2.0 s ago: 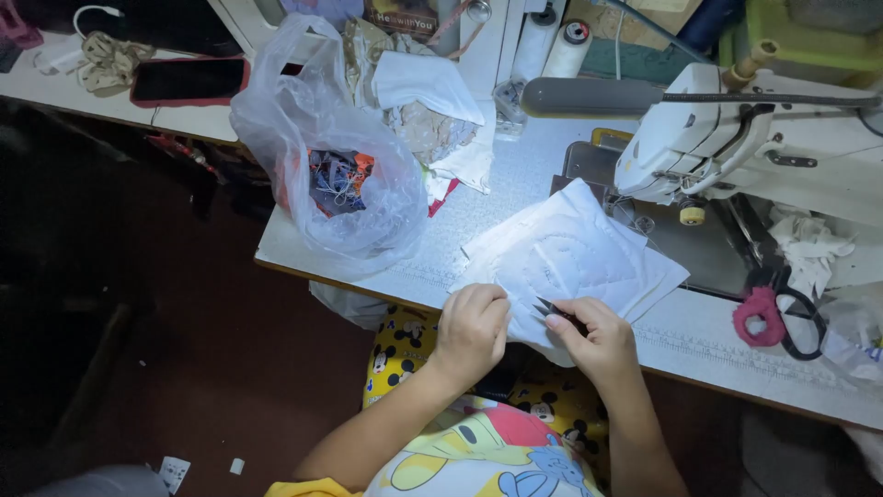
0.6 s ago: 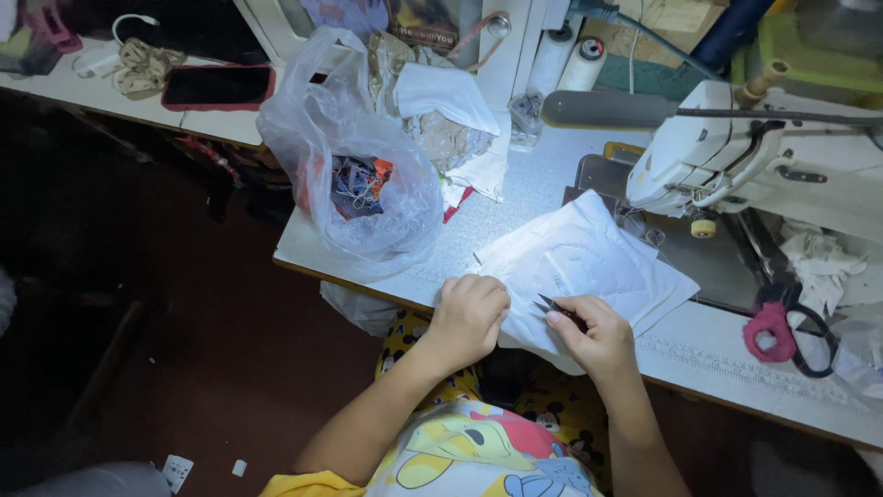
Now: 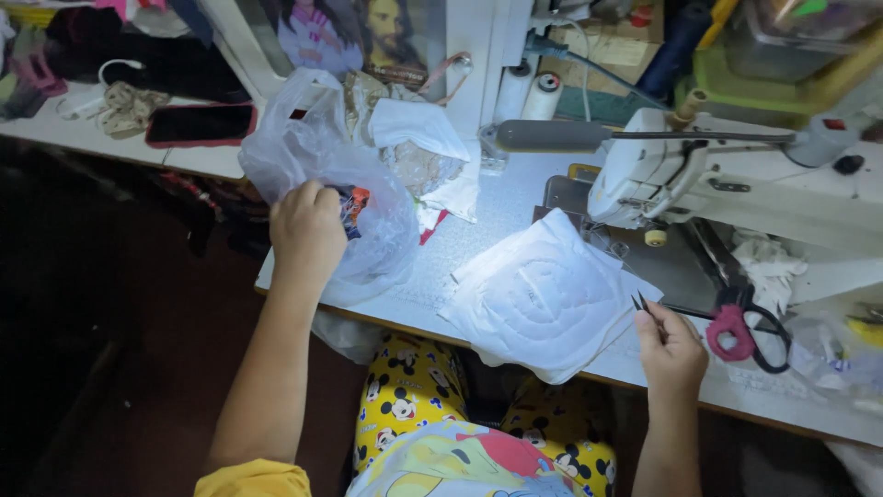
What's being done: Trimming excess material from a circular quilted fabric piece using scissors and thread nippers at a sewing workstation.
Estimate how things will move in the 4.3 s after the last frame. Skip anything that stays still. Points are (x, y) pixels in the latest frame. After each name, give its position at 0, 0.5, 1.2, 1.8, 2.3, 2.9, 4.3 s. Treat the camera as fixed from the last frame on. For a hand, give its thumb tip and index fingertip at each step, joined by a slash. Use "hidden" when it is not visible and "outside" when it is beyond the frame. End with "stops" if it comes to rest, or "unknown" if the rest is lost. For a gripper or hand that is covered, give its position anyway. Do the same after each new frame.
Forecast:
white quilted fabric piece: (545, 297) (545, 297) (538, 301) (544, 315) (523, 290) (530, 294) (545, 284)
red thread nippers: (648, 315) (668, 311) (678, 349) (678, 349) (646, 347) (668, 327) (699, 298)
left hand: (332, 206)/(329, 218) (347, 217)/(358, 209) (513, 349)/(547, 337) (533, 279)/(541, 271) (528, 319)/(520, 280) (558, 288)/(559, 253) (585, 292)/(578, 237)
right hand: (643, 312)/(651, 302) (657, 315)/(676, 306) (584, 357)/(570, 324) (580, 327)/(588, 309) (635, 338)/(645, 321) (653, 322)/(656, 309) (588, 284)/(586, 268)

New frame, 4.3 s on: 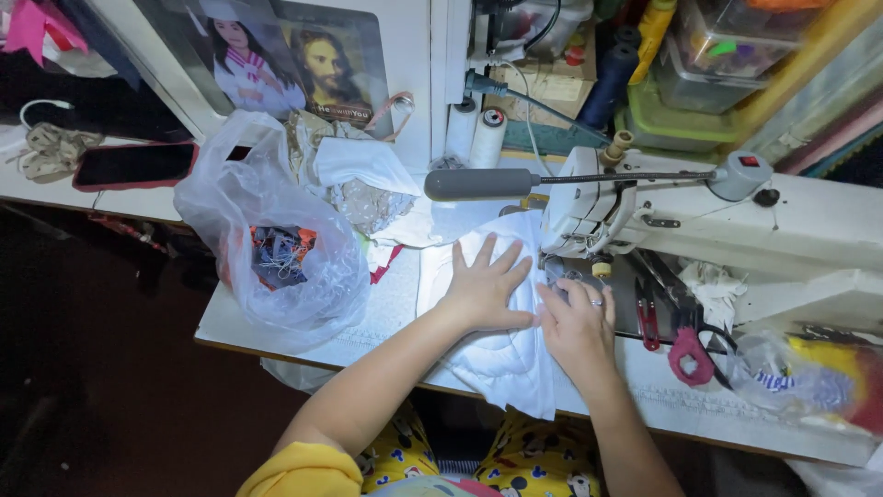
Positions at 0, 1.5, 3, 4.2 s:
white quilted fabric piece: (497, 311) (512, 324) (525, 323) (519, 292)
left hand: (535, 318)/(528, 262) (534, 341)/(538, 295) (527, 263)/(533, 251) (521, 227)/(517, 227)
right hand: (541, 307)/(539, 291) (548, 310)/(551, 292) (554, 298)/(555, 278) (557, 274)/(569, 264)

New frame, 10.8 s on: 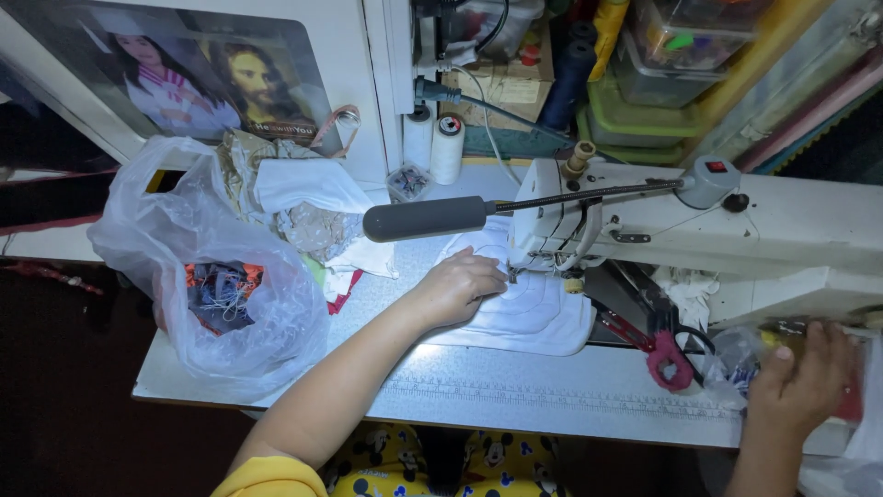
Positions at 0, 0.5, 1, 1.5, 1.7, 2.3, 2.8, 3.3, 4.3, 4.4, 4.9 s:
left hand: (483, 291)/(505, 293) (486, 290)/(506, 290) (485, 290)/(504, 291) (485, 292)/(507, 293) (490, 291)/(509, 288) (485, 293)/(502, 293) (484, 294)/(501, 294) (489, 295)/(503, 293) (500, 309)/(507, 296) (501, 310)/(506, 296) (501, 299)/(505, 285)
right hand: (787, 351)/(813, 326) (791, 352)/(808, 328) (795, 345)/(786, 335) (799, 347)/(797, 334) (810, 346)/(822, 324) (507, 328)/(513, 308) (508, 326)/(514, 306) (527, 311)/(519, 294) (512, 326)/(522, 302) (513, 326)/(521, 302) (517, 318)/(522, 294)

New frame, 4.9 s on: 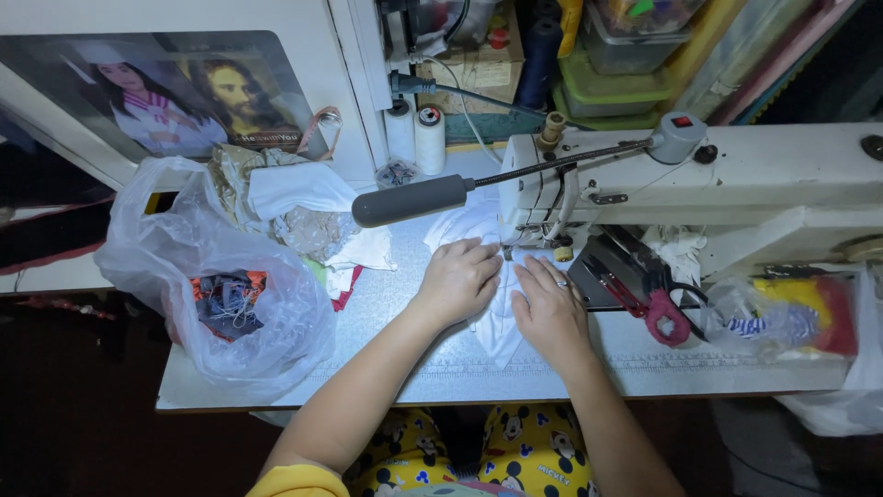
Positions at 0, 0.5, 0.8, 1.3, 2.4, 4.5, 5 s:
white quilted fabric piece: (504, 276) (501, 265) (499, 265) (496, 261) (470, 241) (484, 249) (472, 257)
left hand: (497, 278)/(499, 264) (492, 275)/(499, 265) (495, 283)/(501, 272) (497, 277)/(501, 267) (463, 238)/(444, 209) (489, 272)/(500, 255) (486, 291)/(499, 276)

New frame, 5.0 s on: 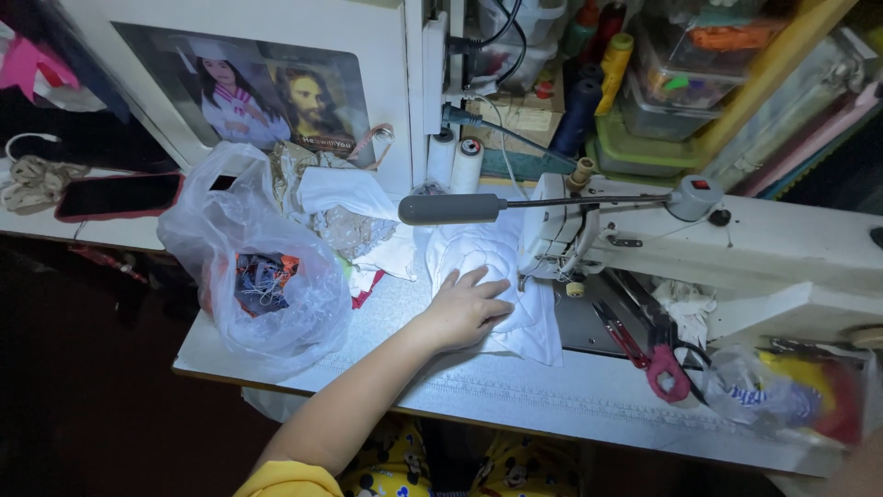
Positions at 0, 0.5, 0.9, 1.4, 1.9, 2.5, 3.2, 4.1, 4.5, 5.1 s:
white quilted fabric piece: (490, 287) (471, 316) (458, 308) (451, 299) (435, 309) (432, 308) (447, 357) (447, 350) stops
red thread nippers: (622, 337) (622, 337) (602, 318) (590, 321) (483, 336) (472, 330) (521, 354) (494, 356) (503, 352) (476, 351)
left hand: (498, 321)/(512, 310) (485, 368)/(496, 357) (522, 355)/(517, 318) (426, 296)/(426, 284) (401, 291)/(425, 279) (400, 291)/(431, 277) (397, 340)/(368, 315) (447, 335)/(442, 339) (450, 349)/(450, 349) (449, 338)/(445, 340)

